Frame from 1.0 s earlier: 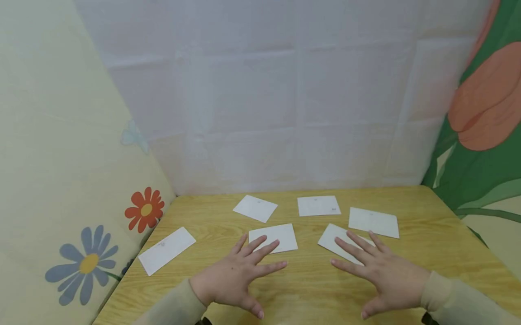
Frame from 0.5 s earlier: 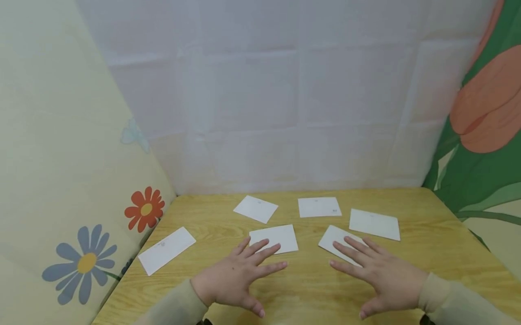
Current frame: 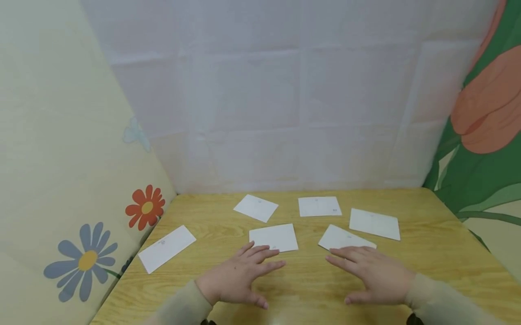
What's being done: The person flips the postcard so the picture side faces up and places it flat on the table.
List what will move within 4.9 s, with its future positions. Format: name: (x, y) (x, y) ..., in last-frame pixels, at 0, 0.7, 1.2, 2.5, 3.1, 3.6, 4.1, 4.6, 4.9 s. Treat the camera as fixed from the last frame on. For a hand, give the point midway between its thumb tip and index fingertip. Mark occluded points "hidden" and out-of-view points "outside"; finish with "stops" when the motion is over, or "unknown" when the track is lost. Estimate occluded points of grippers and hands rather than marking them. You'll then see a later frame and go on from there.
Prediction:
dark blue postcard with white characters and a white back: (274, 239) (274, 239) (274, 239) (276, 242) (279, 248) (282, 252) (284, 255) (288, 259) (290, 262)
left hand: (260, 281) (253, 257) (250, 245) (243, 244) (248, 250) (250, 255) (251, 258) (254, 262) (256, 264)
right hand: (316, 275) (293, 254) (282, 246) (277, 250) (282, 255) (286, 264) (287, 267) (290, 272) (293, 275)

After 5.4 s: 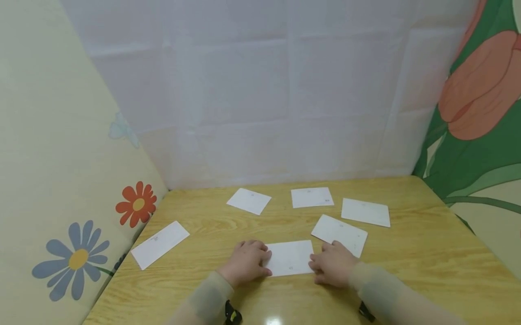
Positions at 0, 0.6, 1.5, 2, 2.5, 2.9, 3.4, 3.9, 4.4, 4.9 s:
dark blue postcard with white characters and a white back: (290, 258) (295, 265) (301, 275) stops
left hand: (256, 261) (261, 268) (266, 277) (265, 273) (265, 270) (265, 268) (264, 265) (264, 264) (265, 265) (263, 261)
right hand: (294, 273) (303, 283) (310, 290) (304, 278) (303, 266) (301, 264) (301, 263) (301, 263) stops

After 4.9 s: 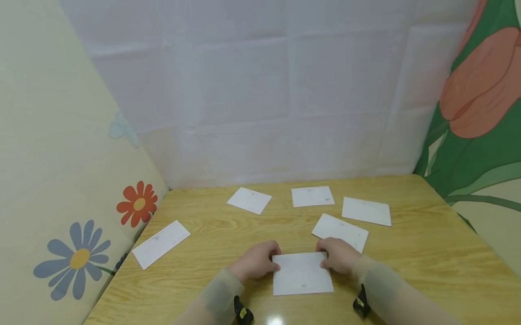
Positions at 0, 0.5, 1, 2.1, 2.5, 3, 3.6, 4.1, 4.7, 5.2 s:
dark blue postcard with white characters and a white back: (301, 273) (300, 268) (297, 255) (294, 259) (294, 259) (295, 264) (296, 269) stops
left hand: (263, 260) (261, 252) (258, 246) (253, 257) (254, 266) (256, 276) (256, 285) (258, 288) (258, 286) (261, 279)
right hand: (300, 259) (301, 249) (300, 242) (299, 256) (300, 262) (302, 273) (303, 281) (304, 284) (304, 286) (305, 282)

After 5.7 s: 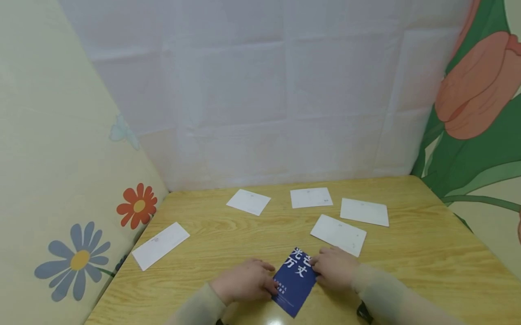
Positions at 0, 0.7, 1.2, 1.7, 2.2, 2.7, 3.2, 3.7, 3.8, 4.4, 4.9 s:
dark blue postcard with white characters and a white back: (294, 281) (290, 281) (289, 281) (275, 272) (256, 262) (239, 247) (223, 236) (218, 232) (218, 232) (212, 227) (210, 227)
white postcard with blue border and circled characters: (338, 235) (338, 235) (338, 235) (338, 235) (338, 235) (339, 234) (338, 235) (336, 238) (336, 238) (328, 244) (318, 254)
left hand: (257, 292) (270, 289) (273, 287) (259, 277) (243, 267) (225, 254) (209, 242) (204, 238) (203, 237) (199, 232) (198, 231)
right hand: (298, 275) (289, 271) (289, 268) (304, 259) (319, 251) (323, 249) (326, 249) (327, 255) (327, 256) (320, 262) (313, 270)

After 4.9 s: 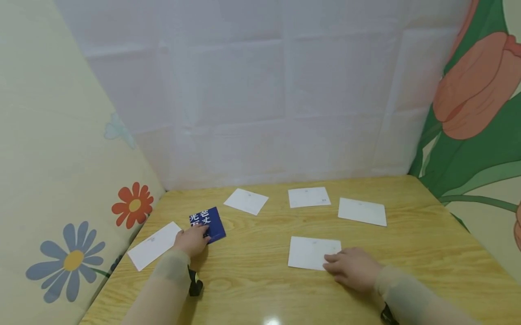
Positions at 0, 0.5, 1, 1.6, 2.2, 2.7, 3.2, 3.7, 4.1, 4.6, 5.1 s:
white postcard with blue border and circled characters: (315, 254) (309, 259) (305, 262) (303, 268) stops
left hand: (195, 230) (221, 230) (252, 251) (266, 260) (267, 267) (267, 267) (266, 266) (265, 264) stops
right hand: (310, 270) (305, 275) (301, 279) (299, 285) (300, 288) (303, 273) (304, 264) (304, 261) stops

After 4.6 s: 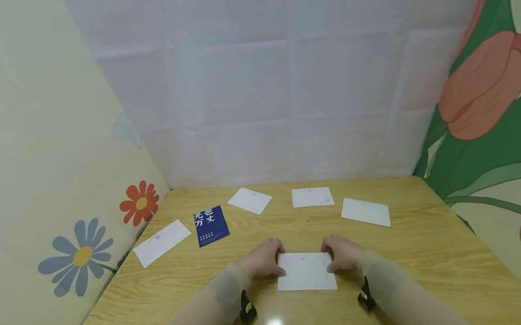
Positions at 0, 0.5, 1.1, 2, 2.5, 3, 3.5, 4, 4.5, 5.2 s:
white postcard with blue border and circled characters: (306, 271) (307, 271) (306, 270) (306, 261) (303, 252) (303, 247) (304, 248) (303, 253) (304, 257) (303, 262)
left hand: (268, 261) (269, 259) (268, 258) (266, 245) (265, 238) (265, 240) (264, 247) (263, 251) (263, 256) (265, 269)
right hand: (307, 260) (307, 258) (307, 255) (308, 245) (307, 237) (308, 238) (309, 245) (310, 251) (313, 256) (311, 271)

